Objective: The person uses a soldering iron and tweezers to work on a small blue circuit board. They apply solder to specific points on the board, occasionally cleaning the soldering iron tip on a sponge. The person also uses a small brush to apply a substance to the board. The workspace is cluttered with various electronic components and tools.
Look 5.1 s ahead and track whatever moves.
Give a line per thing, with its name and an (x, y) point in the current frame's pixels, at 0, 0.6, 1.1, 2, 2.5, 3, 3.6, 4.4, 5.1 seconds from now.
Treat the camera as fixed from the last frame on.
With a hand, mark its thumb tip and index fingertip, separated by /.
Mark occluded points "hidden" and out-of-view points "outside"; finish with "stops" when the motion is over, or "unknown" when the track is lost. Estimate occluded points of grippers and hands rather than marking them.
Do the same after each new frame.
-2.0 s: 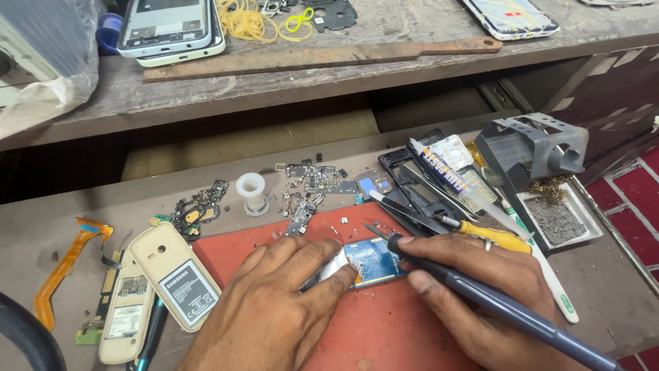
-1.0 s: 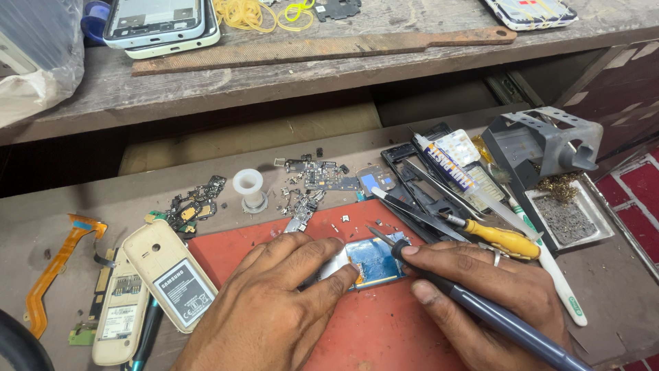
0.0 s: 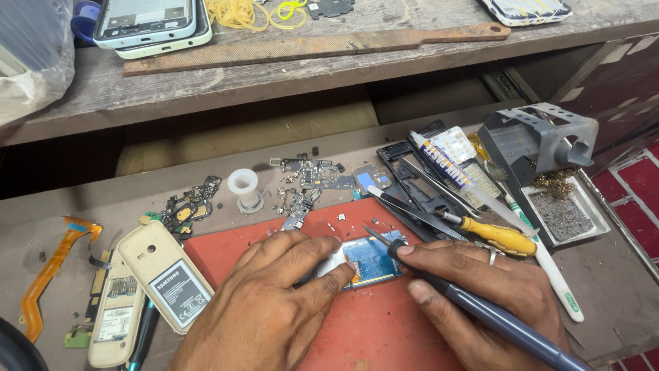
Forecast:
blue-grey soldering iron: (474, 305) (474, 303) (533, 283) (467, 324) (464, 324) (464, 324) (461, 324) (464, 326) (466, 328)
right hand: (414, 288)/(407, 251) (415, 286)/(409, 248) (486, 268)/(467, 255) (406, 308)/(406, 275) (404, 310)/(405, 276) (405, 310)/(403, 277) (404, 313)/(402, 276) (406, 315)/(404, 283) (409, 317)/(407, 287)

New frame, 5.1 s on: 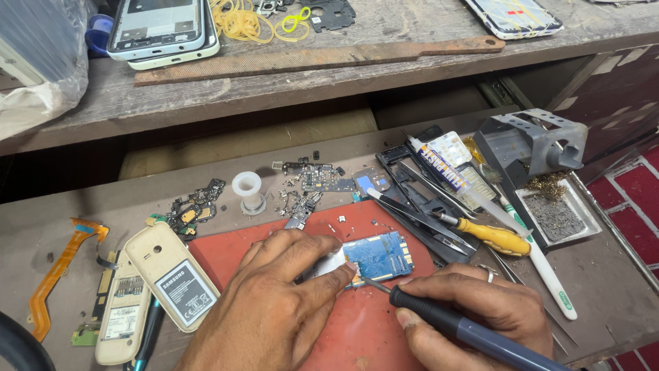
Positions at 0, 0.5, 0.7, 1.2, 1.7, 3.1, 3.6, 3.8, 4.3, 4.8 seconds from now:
right hand: (409, 319)/(407, 290) (412, 315)/(412, 283) (409, 315)/(408, 282) (410, 315)/(410, 286) (407, 317)/(407, 285) (404, 309)/(401, 279) (408, 308)/(404, 276) stops

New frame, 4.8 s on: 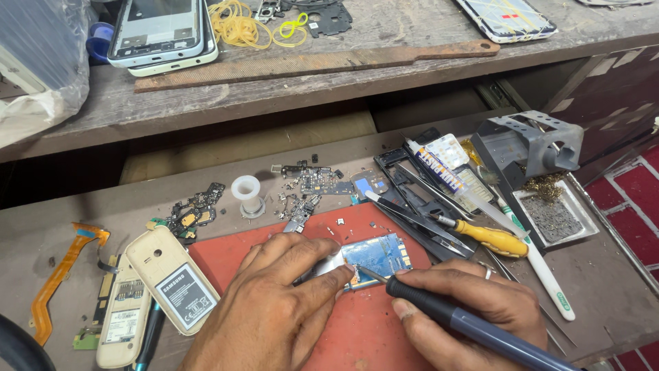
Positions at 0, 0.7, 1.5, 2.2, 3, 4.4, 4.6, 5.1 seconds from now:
blue-grey soldering iron: (464, 323) (466, 322) (469, 324) (510, 314) (605, 299) (501, 325) (495, 330) (488, 331)
dark metal tweezers: (405, 213) (405, 213) (405, 213) (405, 213) (419, 224) (291, 250) (303, 264) (304, 257)
left hand: (330, 302)/(345, 269) (330, 299)/(344, 266) (330, 302)/(343, 272) (332, 294)/(342, 258) (395, 223)/(404, 210) (320, 268)/(325, 260) (327, 282)/(333, 261) (329, 276)/(336, 260)
right hand: (406, 308)/(402, 276) (405, 310)/(402, 277) (410, 310)/(407, 278) (442, 295)/(443, 264) (533, 270)/(537, 247) (413, 297)/(412, 268) (409, 302)/(413, 278) (405, 309)/(403, 282)

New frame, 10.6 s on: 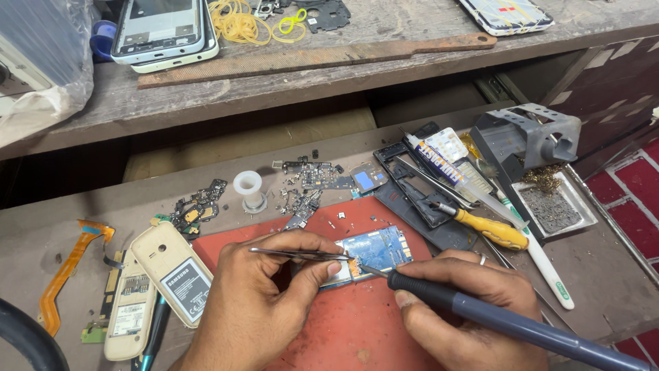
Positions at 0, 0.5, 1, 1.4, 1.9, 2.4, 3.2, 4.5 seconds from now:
blue-grey soldering iron: (492, 317) (500, 314) (496, 316) (498, 317) (500, 316) (499, 318) (501, 316) (508, 312)

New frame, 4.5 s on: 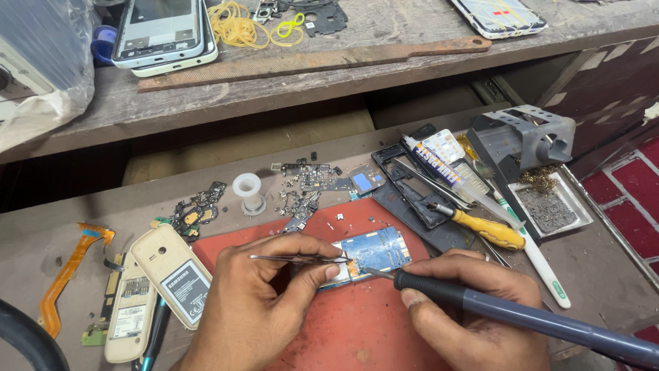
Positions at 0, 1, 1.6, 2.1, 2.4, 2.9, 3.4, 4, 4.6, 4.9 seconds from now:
left hand: (324, 271)/(329, 252) (331, 278)/(333, 269) (328, 281)/(332, 266) (326, 282)/(329, 266) (325, 282)/(328, 266) (329, 280)/(330, 275) (329, 279)/(331, 272) stops

